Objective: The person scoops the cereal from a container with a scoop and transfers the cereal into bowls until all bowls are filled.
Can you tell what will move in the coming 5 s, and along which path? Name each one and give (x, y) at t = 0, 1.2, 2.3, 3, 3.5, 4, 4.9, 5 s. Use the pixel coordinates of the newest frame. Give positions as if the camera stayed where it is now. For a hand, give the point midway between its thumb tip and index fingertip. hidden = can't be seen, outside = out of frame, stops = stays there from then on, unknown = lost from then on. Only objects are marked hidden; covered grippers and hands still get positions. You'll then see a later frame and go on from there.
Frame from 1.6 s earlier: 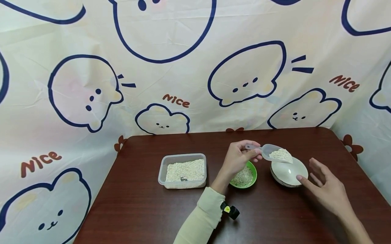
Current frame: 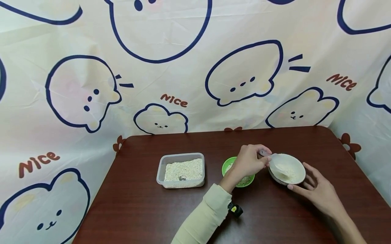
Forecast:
translucent plastic scoop: (276, 163) (259, 157) (191, 151) (169, 159) (164, 161) (160, 162) (179, 164) (180, 163)
left hand: (267, 157) (250, 154) (179, 150) (160, 158) (154, 159) (151, 160) (170, 162) (172, 162)
right hand: (293, 173) (297, 165) (240, 169) (208, 169) (197, 170) stops

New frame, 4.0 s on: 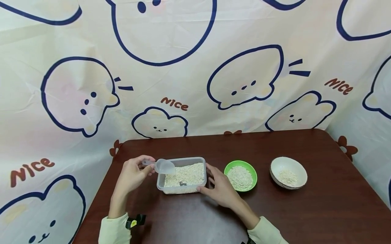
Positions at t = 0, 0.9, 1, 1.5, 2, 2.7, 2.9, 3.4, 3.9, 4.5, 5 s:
translucent plastic scoop: (161, 166) (179, 168) (181, 167) (185, 168) (183, 167) (170, 163) (168, 162) (170, 159) (185, 155) (206, 152) (226, 153)
left hand: (151, 164) (171, 167) (173, 167) (177, 168) (173, 166) (158, 162) (156, 161) (158, 158) (172, 154) (192, 152) (213, 151)
right hand: (197, 175) (197, 175) (197, 175) (197, 176) (197, 176) (197, 176) (197, 176) (201, 172) (212, 166) (234, 164) (259, 162)

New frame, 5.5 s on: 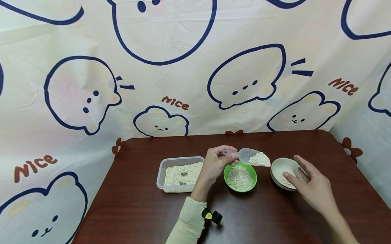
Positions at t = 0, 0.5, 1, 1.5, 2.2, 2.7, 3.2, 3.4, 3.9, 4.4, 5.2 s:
translucent plastic scoop: (246, 156) (261, 159) (267, 161) (274, 165) (274, 159) (273, 160) (264, 158) (253, 157) (222, 154) (193, 154) (168, 163)
left hand: (233, 153) (249, 157) (257, 160) (265, 160) (266, 157) (264, 157) (254, 155) (243, 155) (211, 152) (182, 153) (158, 161)
right hand: (285, 164) (301, 170) (297, 176) (296, 177) (296, 177) (296, 177) (298, 172) (295, 167) (264, 162) (239, 166) (211, 174)

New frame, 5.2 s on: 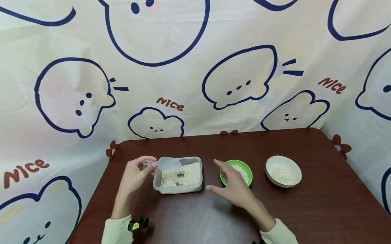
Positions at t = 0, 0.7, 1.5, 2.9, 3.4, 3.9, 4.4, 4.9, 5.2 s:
translucent plastic scoop: (164, 164) (158, 166) (177, 166) (182, 166) (174, 164) (169, 161) (167, 159) (169, 156) (178, 153)
left hand: (154, 162) (149, 165) (169, 165) (173, 165) (162, 162) (157, 160) (153, 158) (154, 156) (163, 153)
right hand: (207, 173) (195, 177) (194, 175) (194, 175) (194, 175) (194, 175) (194, 175) (195, 174) (202, 169)

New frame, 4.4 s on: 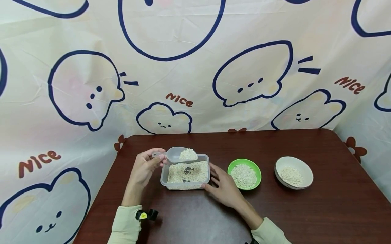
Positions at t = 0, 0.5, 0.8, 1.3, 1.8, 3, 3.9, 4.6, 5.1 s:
translucent plastic scoop: (175, 155) (177, 153) (186, 150) (205, 150) (228, 150) (271, 154) (280, 163) (284, 162) (280, 160)
left hand: (161, 154) (163, 152) (171, 150) (190, 149) (213, 149) (257, 151) (272, 158) (278, 159) (272, 157)
right hand: (201, 173) (203, 172) (210, 167) (227, 163) (248, 161) (305, 167) (301, 175) stops

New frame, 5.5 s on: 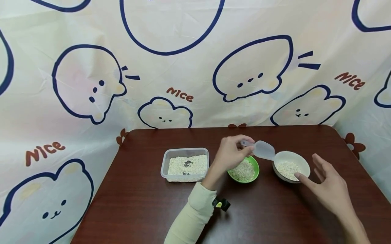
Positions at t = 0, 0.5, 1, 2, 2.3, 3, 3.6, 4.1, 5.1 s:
translucent plastic scoop: (260, 148) (221, 142) (197, 141) (166, 151) (164, 153) (173, 161) (185, 164) (189, 163) (185, 160)
left hand: (251, 146) (212, 141) (186, 141) (156, 149) (153, 151) (165, 159) (177, 162) (181, 162) (173, 156)
right hand: (301, 163) (279, 156) (250, 157) (214, 164) (208, 166) (201, 169) (200, 167) unknown

